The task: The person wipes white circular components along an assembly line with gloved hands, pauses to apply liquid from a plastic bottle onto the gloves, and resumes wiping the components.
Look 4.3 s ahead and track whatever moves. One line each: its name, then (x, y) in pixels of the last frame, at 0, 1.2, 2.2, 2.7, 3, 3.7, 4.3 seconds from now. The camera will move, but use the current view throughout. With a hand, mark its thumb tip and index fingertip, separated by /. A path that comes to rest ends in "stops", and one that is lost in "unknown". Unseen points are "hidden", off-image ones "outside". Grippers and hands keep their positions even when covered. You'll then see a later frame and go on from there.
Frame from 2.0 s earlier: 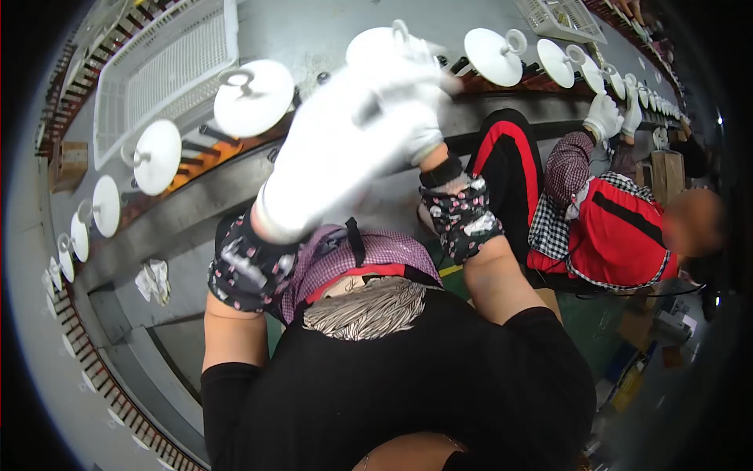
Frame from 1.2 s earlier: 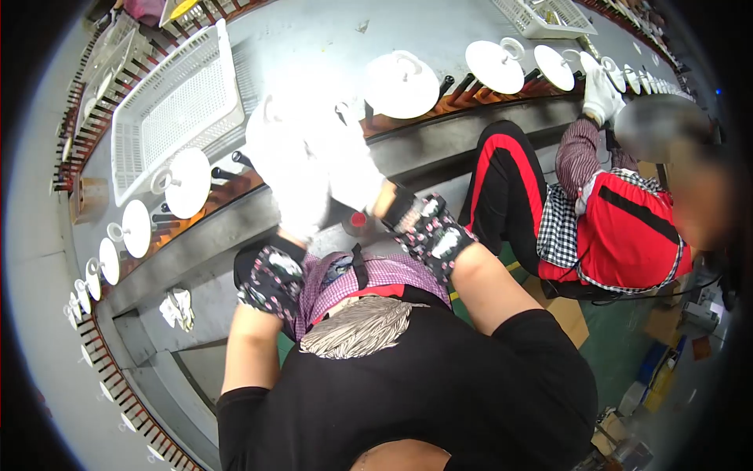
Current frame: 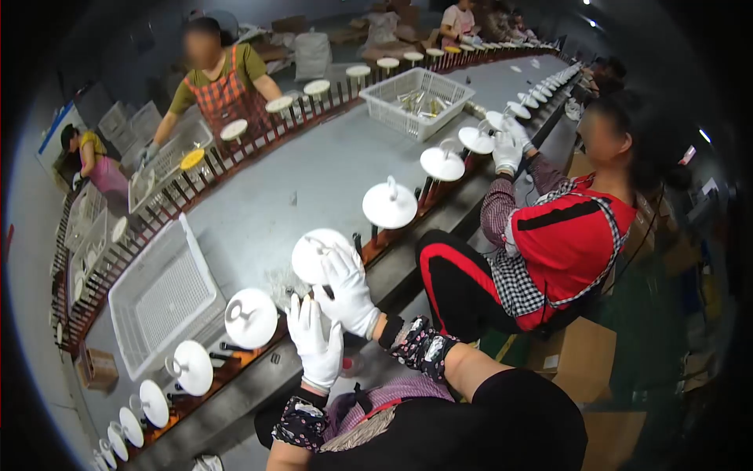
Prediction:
white disc with ring handle: (320, 256) (378, 211) (378, 211) hidden hidden hidden hidden
white disc with ring handle: (251, 318) (304, 272) (378, 212) (378, 212) hidden hidden hidden
white disc with ring handle: (193, 367) (193, 367) (309, 263) (396, 197) (396, 197) (396, 197) hidden
white disc with ring handle: hidden (186, 373) (186, 373) (186, 373) (321, 255) (415, 165) (415, 165)
white disc with ring handle: hidden hidden (290, 267) (290, 267) (290, 267) (346, 230) (379, 207)
white disc with ring handle: hidden hidden hidden hidden (205, 336) (205, 336) (301, 270)
left hand: (335, 324)/(312, 300) (313, 264)/(291, 247) (313, 254)/(308, 247) (353, 292)/(333, 269) (323, 252)/(310, 231) (329, 217)/(321, 210) (284, 252)/(284, 249)
right hand: (318, 286)/(319, 258) (296, 279)/(292, 252) (304, 259)/(299, 247) (375, 263)/(374, 245) (389, 238)/(386, 227) (350, 207)/(354, 198) (306, 257)/(302, 242)

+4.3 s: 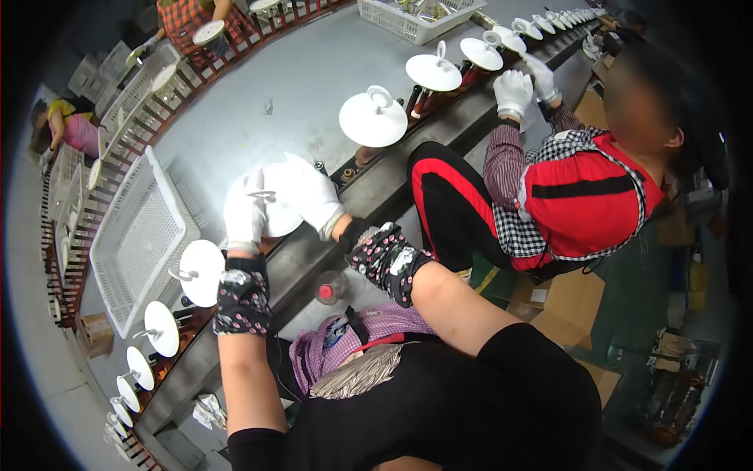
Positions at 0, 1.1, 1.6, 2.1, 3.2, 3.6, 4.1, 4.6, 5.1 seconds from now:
white disc with ring handle: (273, 200) (451, 64) (451, 64) (451, 64) hidden hidden hidden hidden hidden
white disc with ring handle: (202, 272) (278, 190) (394, 102) (394, 102) (394, 102) hidden hidden hidden hidden
white disc with ring handle: hidden (200, 279) (317, 160) (286, 166) (364, 117) (364, 117) (364, 117) hidden hidden
white disc with ring handle: hidden hidden (233, 231) (233, 231) (282, 173) (320, 136) (370, 112) (370, 112) hidden
white disc with ring handle: hidden hidden hidden hidden (201, 234) (201, 234) (284, 170) (413, 92) (413, 92)
white disc with ring handle: hidden hidden hidden hidden hidden (176, 252) (176, 252) (330, 133) (379, 109)
white disc with ring handle: hidden hidden hidden hidden hidden hidden hidden (246, 202) (294, 151)
left hand: (260, 173)/(261, 168) (289, 194)/(267, 175) (332, 172)/(305, 144) (290, 169)/(276, 158) (302, 185)/(283, 165) (336, 184)/(309, 154) (289, 168)/(276, 155) (340, 176)/(317, 147) (295, 175)/(282, 153)
right hand: (286, 176)/(282, 157) (278, 187)/(267, 174) (305, 160)/(301, 145) (283, 171)/(281, 150) (298, 186)/(285, 161) (319, 150)/(326, 130) (284, 172)/(277, 153) (322, 145)/(336, 123) (290, 167)/(287, 147)

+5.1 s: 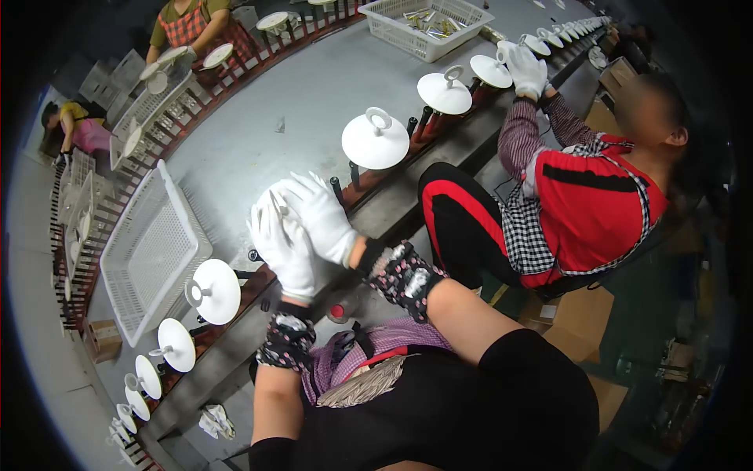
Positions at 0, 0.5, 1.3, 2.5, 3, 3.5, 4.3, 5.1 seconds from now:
white disc with ring handle: (286, 214) (420, 102) (420, 102) hidden hidden hidden hidden hidden
white disc with ring handle: (215, 291) (330, 166) (354, 160) hidden hidden hidden hidden hidden
left hand: (292, 222)/(276, 200) (345, 178)/(325, 155) (335, 271)/(330, 246) (363, 153)/(342, 141) (411, 183)/(387, 153) (379, 171)/(358, 147) (399, 142)/(373, 125) (402, 247)/(388, 224)
right hand: (286, 214)/(281, 192) (328, 159)/(325, 144) (324, 248)/(315, 224) (347, 162)/(340, 148) (395, 156)/(398, 135) (374, 160)/(365, 145) (371, 143)/(370, 132) (398, 216)/(392, 205)

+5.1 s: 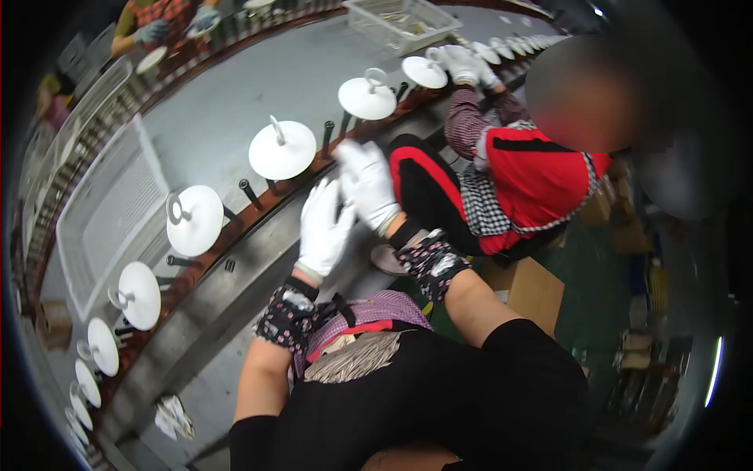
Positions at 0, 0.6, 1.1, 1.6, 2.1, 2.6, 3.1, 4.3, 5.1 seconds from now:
left hand: (350, 206)/(334, 182) (325, 102)/(313, 103) (355, 202)/(346, 171) (328, 110)/(310, 98) (355, 197)/(337, 167) (332, 114)/(317, 108) (360, 199)/(349, 167) (369, 174)/(349, 142) (331, 192)/(316, 165)
right hand: (347, 167)/(340, 155) (304, 130)/(301, 129) (343, 159)/(342, 134) (313, 119)/(309, 113) (331, 169)/(329, 146) (303, 127)/(302, 124) (332, 171)/(331, 142) (350, 134)/(354, 114) (322, 183)/(311, 161)

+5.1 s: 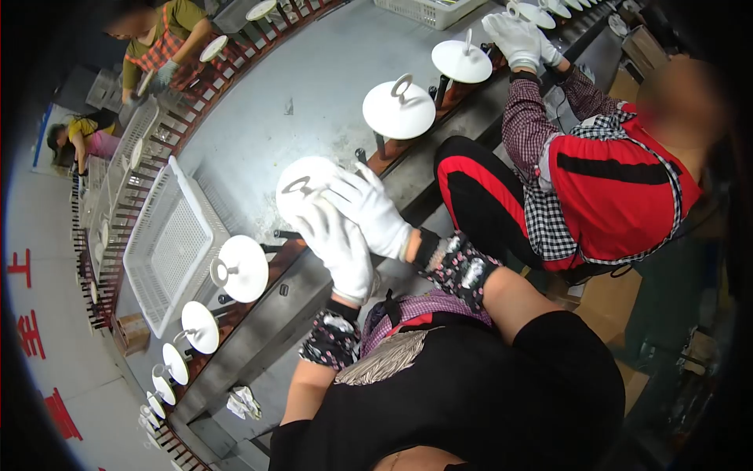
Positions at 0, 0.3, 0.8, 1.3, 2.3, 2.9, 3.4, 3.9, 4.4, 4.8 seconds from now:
left hand: (350, 226)/(326, 199) (379, 176)/(350, 144) (336, 159)/(315, 146) (382, 209)/(352, 178) (373, 221)/(342, 194) (324, 162)/(309, 147) (376, 215)/(348, 187) (312, 169)/(296, 154) (374, 217)/(347, 187) (332, 145)/(323, 135)
right hand: (338, 217)/(322, 193) (355, 136)/(362, 112) (314, 163)/(309, 151) (358, 162)/(358, 133) (356, 165)/(369, 134) (310, 167)/(308, 152) (346, 161)/(358, 133) (305, 178)/(299, 160) (358, 159)/(370, 130) (318, 162)/(317, 150)

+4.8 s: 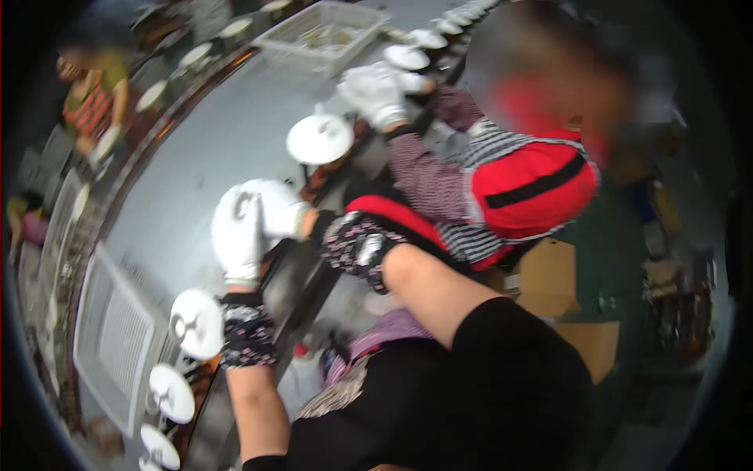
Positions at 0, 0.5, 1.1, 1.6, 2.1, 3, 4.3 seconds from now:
left hand: (254, 202)/(243, 194) (315, 274)/(286, 248) (248, 209)/(236, 198) (315, 271)/(289, 243) (247, 225)/(229, 212) (257, 207)/(237, 198) (246, 279)/(223, 264)
right hand: (242, 222)/(239, 210) (285, 214)/(286, 184) (242, 216)/(235, 199) (284, 217)/(290, 183) (237, 247)/(230, 231) (243, 227)/(238, 211) (246, 278)/(232, 256)

